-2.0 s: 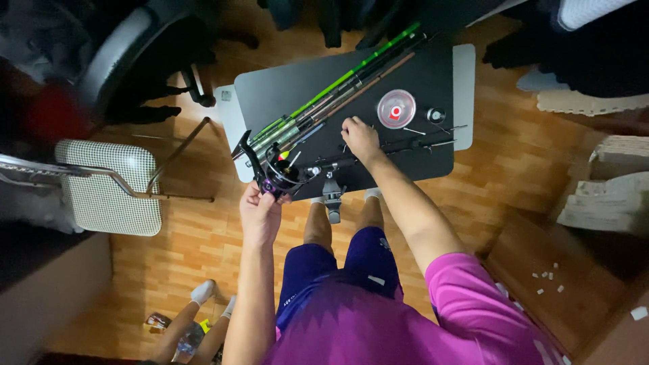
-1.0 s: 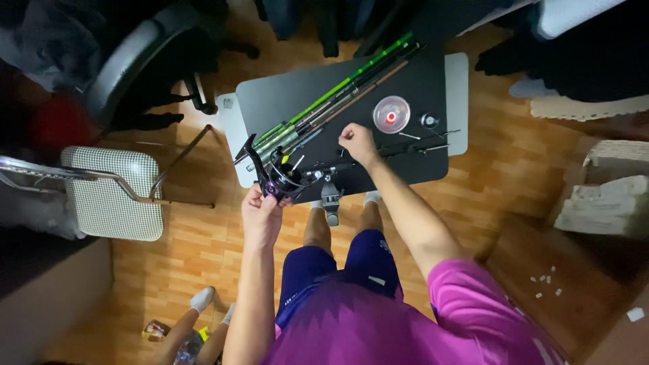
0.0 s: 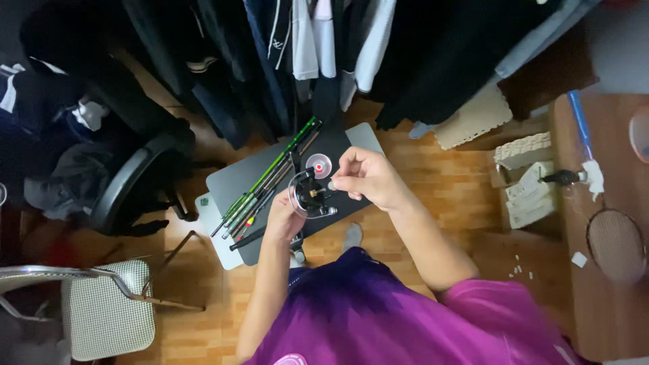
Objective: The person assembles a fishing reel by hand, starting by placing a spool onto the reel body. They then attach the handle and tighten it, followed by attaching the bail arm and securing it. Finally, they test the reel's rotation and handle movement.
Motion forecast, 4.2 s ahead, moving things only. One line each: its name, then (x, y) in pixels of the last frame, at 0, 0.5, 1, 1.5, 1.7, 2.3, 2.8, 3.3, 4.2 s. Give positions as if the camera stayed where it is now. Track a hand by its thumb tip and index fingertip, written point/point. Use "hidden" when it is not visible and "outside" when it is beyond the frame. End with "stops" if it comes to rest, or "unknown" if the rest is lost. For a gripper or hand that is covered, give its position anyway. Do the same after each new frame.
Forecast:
black and purple fishing reel body: (307, 193) (327, 200) (333, 204) (333, 197) (334, 199) (341, 208) (338, 205) (302, 191) (285, 221)
purple spool with green line: (358, 165) (358, 165) (358, 165) (358, 165) (358, 165) (358, 165) (358, 165) (358, 165) (360, 178)
small silver washer: (332, 186) (347, 203) (354, 210) (372, 202) (374, 203) (365, 208) (347, 204) (309, 191) (291, 223)
left hand: (300, 199)/(307, 188) (319, 203)/(328, 190) (320, 205)/(334, 195) (316, 204)/(322, 198) (317, 208)/(323, 203) (321, 210)/(336, 206) (314, 212)/(332, 201) (293, 194)/(302, 179) (268, 202)/(283, 205)
right hand: (339, 179)/(345, 173) (354, 198)/(364, 193) (358, 207)/(371, 201) (379, 200)/(392, 196) (382, 198)/(394, 193) (371, 213)/(367, 202) (374, 190)/(377, 166) (372, 168)/(375, 159) (356, 176)/(361, 169)

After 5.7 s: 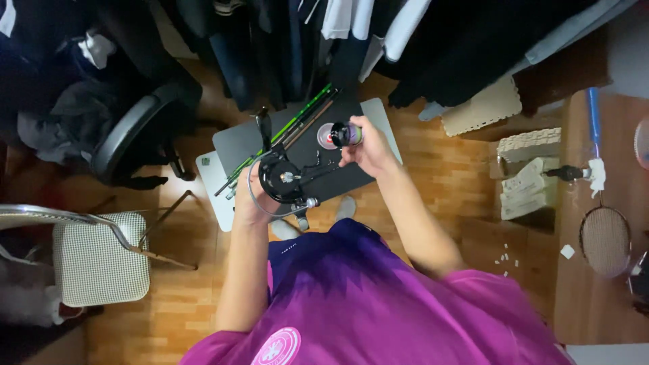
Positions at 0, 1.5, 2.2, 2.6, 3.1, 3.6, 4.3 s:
black and purple fishing reel body: (280, 176) (319, 163) (318, 161) (317, 160) (320, 159) (319, 163) (325, 170)
purple spool with green line: (346, 135) (360, 142) (345, 156) (352, 143) (354, 143) (344, 157) (351, 169)
left hand: (269, 179)/(279, 161) (303, 176)/(307, 165) (303, 177)/(304, 162) (306, 178)/(302, 158) (309, 179)/(300, 159) (308, 179)/(309, 161) (314, 187)/(313, 163)
right hand: (357, 117)/(346, 133) (370, 113)/(358, 124) (349, 135)/(351, 134) (370, 115)/(362, 121) (368, 115)/(361, 122) (349, 134)/(350, 136) (360, 148)/(358, 148)

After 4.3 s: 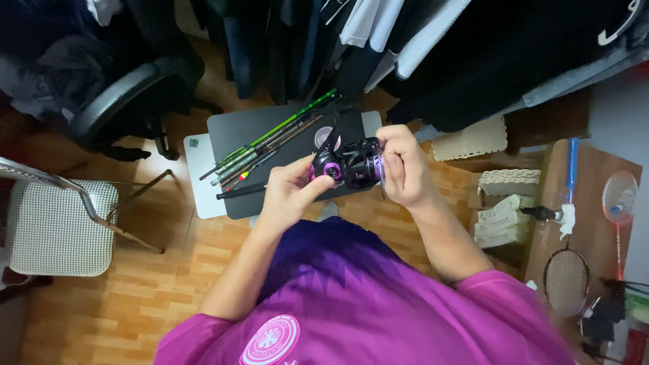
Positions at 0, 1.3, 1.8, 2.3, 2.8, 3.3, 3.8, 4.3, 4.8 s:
black and purple fishing reel body: (345, 165) (337, 170) (337, 172) (341, 172) (344, 176) (345, 178) (338, 176) (339, 179) (338, 183)
purple spool with green line: (382, 166) (396, 160) (387, 166) (385, 166) (383, 172) (385, 180) (386, 180) (383, 182) (382, 187)
left hand: (332, 180)/(334, 157) (346, 175)/(324, 168) (352, 181)/(329, 152) (356, 181)/(326, 164) (358, 192)/(329, 170) (358, 198)/(331, 170) (345, 188)/(324, 168) (346, 196)/(336, 160) (348, 202)/(333, 161)
right hand: (390, 150)/(386, 149) (418, 140)/(407, 143) (406, 148)/(400, 145) (405, 147)/(399, 145) (400, 168)/(398, 161) (399, 176)/(398, 172) (389, 188)/(391, 170) (375, 192)/(382, 164) (370, 204)/(379, 173)

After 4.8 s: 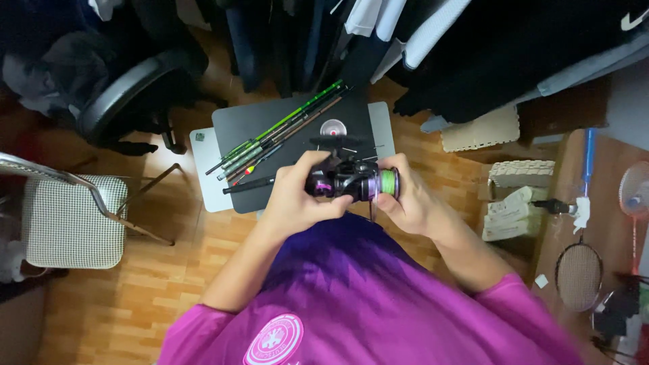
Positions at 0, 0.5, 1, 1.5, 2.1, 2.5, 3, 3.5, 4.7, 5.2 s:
black and purple fishing reel body: (339, 179) (333, 174) (328, 173) (335, 169) (324, 175) (297, 179) (290, 152) (294, 142) (302, 136) (316, 138)
purple spool with green line: (384, 182) (369, 183) (362, 179) (353, 172) (344, 176) (307, 185) (292, 161) (299, 152) (308, 145) (320, 144)
black drag knob: hidden hidden hidden hidden (365, 159) (365, 159) (365, 159) hidden hidden (378, 123)
left hand: (350, 199)/(333, 157) (345, 196)/(334, 153) (339, 197)/(337, 153) (328, 180)/(335, 149) (325, 189)/(322, 162) (285, 191)/(301, 165) (273, 160)/(295, 132) (283, 152)/(300, 126) (300, 146)/(308, 128) (305, 146)/(321, 131)
right hand: (372, 200)/(381, 168) (370, 212)/(380, 158) (363, 196)/(368, 158) (367, 197)/(367, 147) (360, 188)/(358, 178) (403, 139)/(398, 134) (365, 156)/(372, 153) (360, 154)/(375, 150) (367, 147)/(376, 153) (385, 120)/(388, 116)

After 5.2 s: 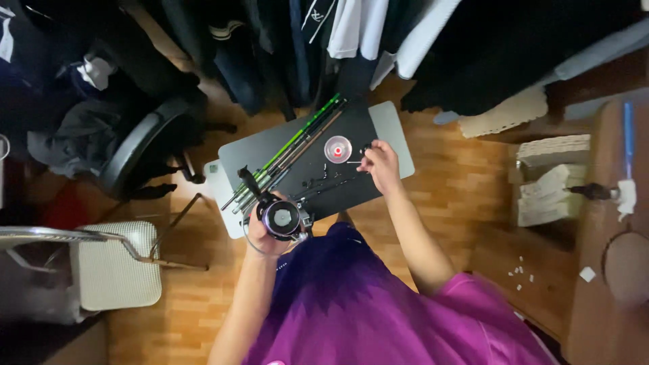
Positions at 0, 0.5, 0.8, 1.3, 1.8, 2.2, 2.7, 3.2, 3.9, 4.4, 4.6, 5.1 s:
black and purple fishing reel body: (277, 213) (297, 215) (301, 225) (310, 224) (321, 226) (319, 226) (320, 226) (322, 226) (321, 221) (318, 227) (318, 228) (322, 232)
purple spool with green line: (282, 218) (304, 217) (308, 227) (317, 224) (328, 227) (327, 227) (327, 226) (331, 226) (343, 219) (346, 222) (347, 222) (355, 230)
black drag knob: (366, 149) (375, 165) (371, 177) (372, 169) (382, 179) (386, 197) (390, 194) (367, 185) (365, 206) (366, 202) (368, 202) (373, 214)
left hand: (264, 229)/(284, 201) (280, 229)/(304, 200) (281, 239)/(307, 208) (294, 240)/(316, 205) (305, 243)/(323, 203) (302, 243)/(322, 205) (303, 242)/(321, 202) (304, 246)/(323, 204) (319, 239)/(317, 205) (324, 237)/(320, 210) (322, 235)/(319, 213) (332, 239)/(330, 216)
right hand: (368, 151)/(371, 146) (372, 180)/(371, 163) (365, 197)/(366, 180) (366, 199)/(383, 172) (375, 208)/(385, 187) (378, 217)/(395, 224) (380, 219)/(405, 212) (368, 216)/(368, 190) (369, 226)/(383, 221) (369, 227)/(385, 226) (371, 232)/(383, 228) (378, 239)/(380, 227)

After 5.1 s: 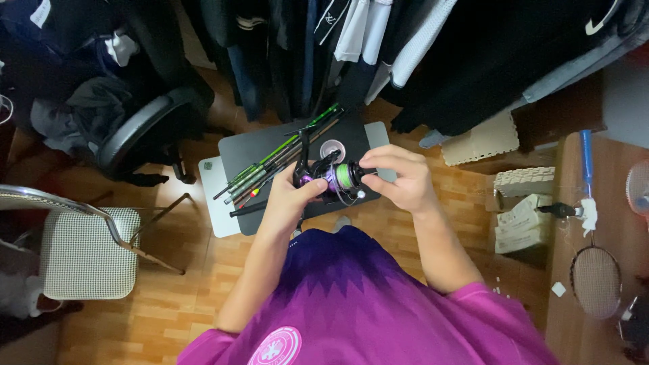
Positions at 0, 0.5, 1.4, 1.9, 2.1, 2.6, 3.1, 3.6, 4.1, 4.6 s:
black and purple fishing reel body: (315, 176) (319, 176) (309, 176) (303, 176) (307, 177) (308, 181) (304, 179) (306, 181) (308, 182) (302, 177)
purple spool with green line: (344, 176) (347, 177) (334, 180) (328, 180) (330, 181) (335, 184) (328, 184) (331, 185) (334, 185) (327, 183)
black drag knob: (359, 172) (360, 175) (347, 177) (343, 178) (345, 179) (347, 183) (341, 182) (343, 183) (346, 186) (340, 181)
left hand: (324, 180)/(322, 166) (330, 187)/(322, 168) (317, 185)/(311, 165) (308, 182)/(309, 168) (312, 184)/(311, 169) (319, 194)/(311, 169) (311, 190)/(306, 170) (314, 194)/(308, 171) (318, 194)/(310, 169) (310, 189)/(305, 168)
right hand: (364, 178)/(367, 164) (365, 173)/(363, 157) (351, 174)/(353, 176) (350, 188)/(348, 166) (349, 188)/(350, 170) (350, 172)/(353, 189) (345, 192)/(344, 174) (349, 178)/(351, 182) (349, 181)/(351, 189) (346, 190)/(345, 172)

